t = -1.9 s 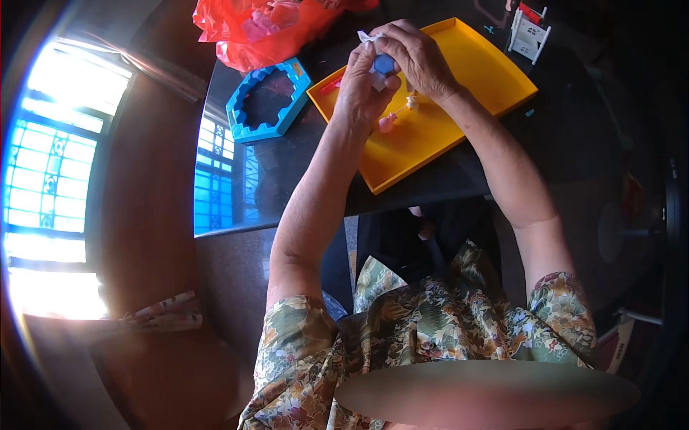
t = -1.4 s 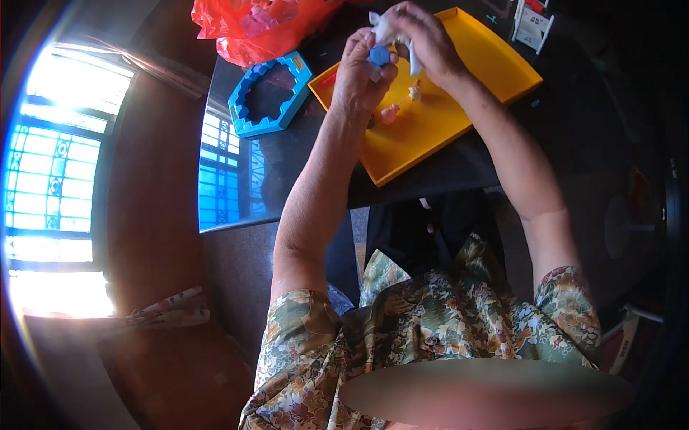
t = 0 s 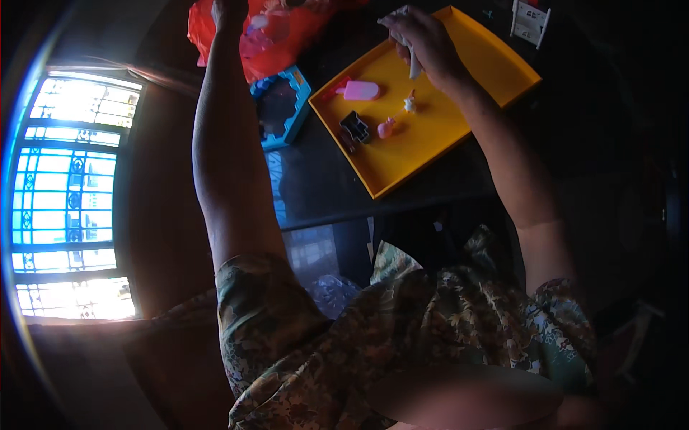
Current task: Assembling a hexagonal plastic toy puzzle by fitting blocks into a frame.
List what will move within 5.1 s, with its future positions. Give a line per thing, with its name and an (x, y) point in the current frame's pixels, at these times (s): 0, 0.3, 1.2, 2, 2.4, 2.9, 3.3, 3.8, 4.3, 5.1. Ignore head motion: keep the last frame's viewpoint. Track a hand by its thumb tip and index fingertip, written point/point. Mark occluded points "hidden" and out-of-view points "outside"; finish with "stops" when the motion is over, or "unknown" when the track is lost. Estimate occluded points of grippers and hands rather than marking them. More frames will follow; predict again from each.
white wet wipe: (405, 43) (419, 52) (424, 66) (400, 15) (393, 13) (369, 39) (377, 32) (374, 35) (361, 32) (383, 27)
pink toy popsicle: (360, 90) (360, 90) (400, 68) (414, 40) (427, 51) (399, 71) (407, 68) hidden hidden (397, 47)
left hand: outside (288, 8)/(287, 5) (414, 65)/(405, 41) (400, 43)/(385, 25) (393, 43)/(409, 34) (375, 53)/(381, 43) (382, 51)/(387, 39) (365, 46)/(388, 40) (372, 48)/(375, 40) (375, 33)/(392, 36)
right hand: (401, 24)/(397, 28) (398, 19)/(402, 27) (409, 28)/(405, 31) (402, 20)/(402, 7) (397, 22)/(397, 8) (362, 48)/(362, 35) (375, 32)/(373, 27) (366, 19)/(373, 21) (357, 34)/(363, 31) (389, 19)/(385, 24)

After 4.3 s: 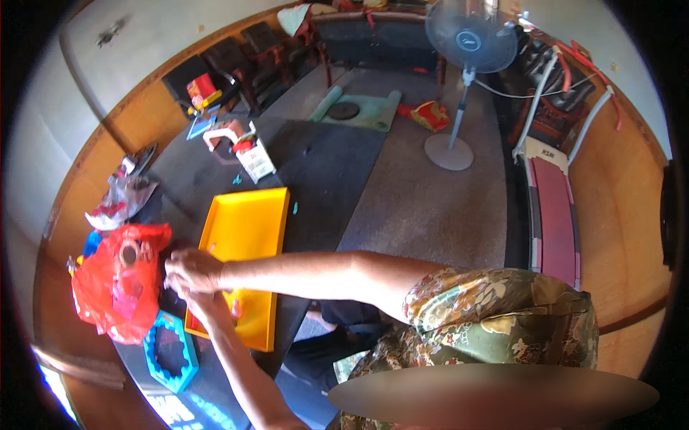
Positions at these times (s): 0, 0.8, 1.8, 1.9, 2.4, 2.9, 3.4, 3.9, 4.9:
white wet wipe: (174, 279) (180, 269) (195, 273) (192, 274) (186, 254) (183, 239) (192, 214) (188, 214) (209, 280)
pink toy popsicle: hidden (195, 285) (170, 289) (168, 290) (170, 283) (176, 272) (194, 255) (182, 264) (157, 291)
left hand: (192, 280)/(188, 273) (180, 278)/(191, 267) (173, 279)/(175, 278) (167, 282)/(170, 281) (169, 284)/(171, 285) (192, 266)/(185, 266) (208, 254)/(198, 259) (192, 262)/(193, 261) (171, 284)/(169, 277)
right hand: (173, 283)/(175, 277) (177, 262)/(180, 264) (188, 288)/(185, 276) (187, 290)/(181, 276) (180, 255)/(178, 258) (182, 251)/(175, 242) (184, 223)/(186, 216) (187, 220)/(185, 217) (189, 280)/(183, 276)

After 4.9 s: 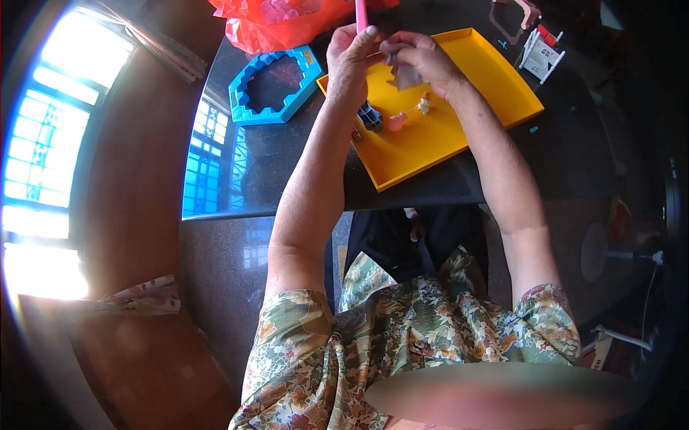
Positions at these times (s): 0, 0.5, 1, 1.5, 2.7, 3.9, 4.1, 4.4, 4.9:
white wet wipe: (403, 68) (416, 50) (425, 43) (428, 38) (411, 23) (426, 32) (424, 30) (413, 24) (437, 28)
pink toy popsicle: (362, 15) (388, 25) (402, 20) (404, 21) (414, 31) (408, 47) (419, 43) (403, 36) (421, 48)
left hand: (371, 29)/(368, 25) (399, 50)/(375, 29) (381, 35)/(388, 39) (385, 38)/(393, 42) (396, 46)/(392, 43) (414, 58)/(393, 39) (416, 55)/(400, 39) (401, 46)/(391, 39) (421, 60)/(415, 59)
right hand: (388, 46)/(381, 39) (410, 25)/(401, 20) (426, 19)/(417, 20) (426, 15)/(418, 10) (429, 10)/(421, 1) (415, 15)/(406, 19) (427, 8)/(409, 19) (422, 10)/(399, 13) (446, 14)/(437, 10)

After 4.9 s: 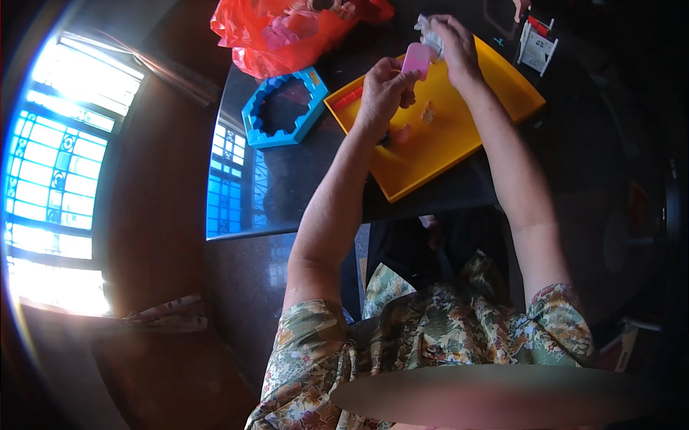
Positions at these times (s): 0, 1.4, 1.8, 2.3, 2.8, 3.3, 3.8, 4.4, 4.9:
white wet wipe: (430, 37) hidden hidden hidden hidden hidden (528, 97) (523, 89) (518, 83)
yellow plastic tray: (433, 116) (433, 116) (433, 116) (405, 101) (421, 86) (443, 87) (450, 126) (452, 132) (450, 133)
black plastic toy part: hidden (391, 114) (400, 108) (414, 100) (429, 91) stops
left hand: (417, 72)/(412, 71) (388, 122)/(389, 98) (394, 94)/(396, 64) (394, 123)/(388, 116) (387, 118)/(382, 113) (382, 124)/(378, 117) (393, 182)/(390, 177) (375, 109)/(373, 98) (389, 113)/(390, 100)
right hand: (435, 21)/(426, 19) (397, 35)/(402, 37) (398, 35)/(404, 36) outside (496, 55)/(491, 63) (514, 128)/(512, 126) (516, 97)/(517, 93) (560, 96)/(557, 91) (515, 84)/(509, 82)

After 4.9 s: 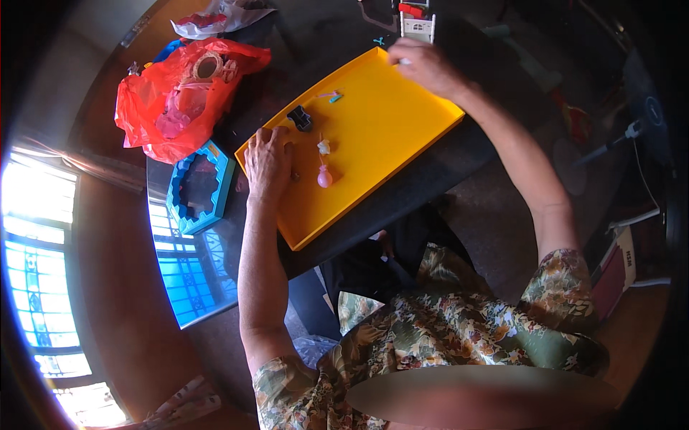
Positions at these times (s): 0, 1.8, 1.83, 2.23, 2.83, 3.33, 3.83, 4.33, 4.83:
white wet wipe: (404, 61) hidden hidden (379, 54) (290, 77) (283, 95) (258, 89) (282, 47) (288, 52)
yellow plastic tray: (350, 142) (367, 131) (360, 136) (352, 136) (340, 129) stops
black plastic toy part: (300, 118) (300, 118) (300, 118) (300, 118) (300, 118) (280, 114) (262, 110) (284, 69) (286, 80)
left hand: (287, 146)/(285, 132) (307, 132)/(301, 121) (306, 132)/(300, 120) (291, 117)/(289, 109) (275, 113)/(271, 98) (279, 113)/(260, 96) (276, 106)/(257, 91) (298, 71)/(278, 54) (303, 94)/(264, 60)
right hand: (401, 63)/(394, 65) (361, 20)/(357, 19) (360, 20)/(356, 20) (353, 55)/(354, 50) (302, 74)/(282, 69) (281, 95)/(270, 93) (255, 96)/(248, 83) (271, 53)/(275, 48) (270, 65)/(275, 54)

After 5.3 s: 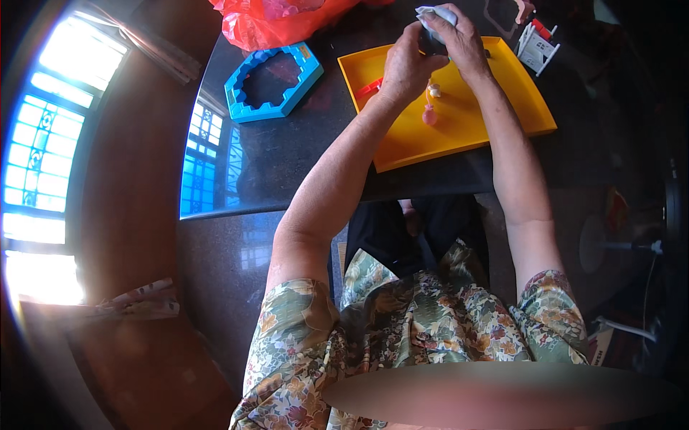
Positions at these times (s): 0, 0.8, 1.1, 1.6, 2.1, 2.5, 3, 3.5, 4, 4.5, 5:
white wet wipe: (437, 16) (439, 13) (419, 21) (415, 20) (428, 21) (425, 28) (410, 37) (438, 20) (472, 3) (438, 18) (451, 21)
black plastic toy part: (432, 42) (430, 40) (420, 47) (414, 49) hidden hidden hidden hidden hidden hidden hidden
blue hexagonal frame: (273, 82) (273, 82) (273, 82) (273, 82) (273, 82) (273, 82) (268, 80) (472, 39) (446, 27) (424, 15) (417, 31)
left hand: (443, 57)/(424, 26) (415, 39)/(420, 40) (409, 37)/(415, 39) (399, 37)/(416, 41) outside (290, 20)/(293, 2) (289, 73)/(278, 61) (422, 73)/(414, 35) (416, 88)/(421, 37) (445, 83)/(429, 46) (433, 93)/(422, 55)
right hand: (425, 15)/(424, 13) (434, 6)/outside (417, 21)/(410, 18) (413, 24)/(408, 12) (424, 14)/(420, 5) (419, 16)/(415, 11) (417, 11)/(402, 14) outside (477, 1)/outside (429, 34)/(419, 14) (460, 3)/outside

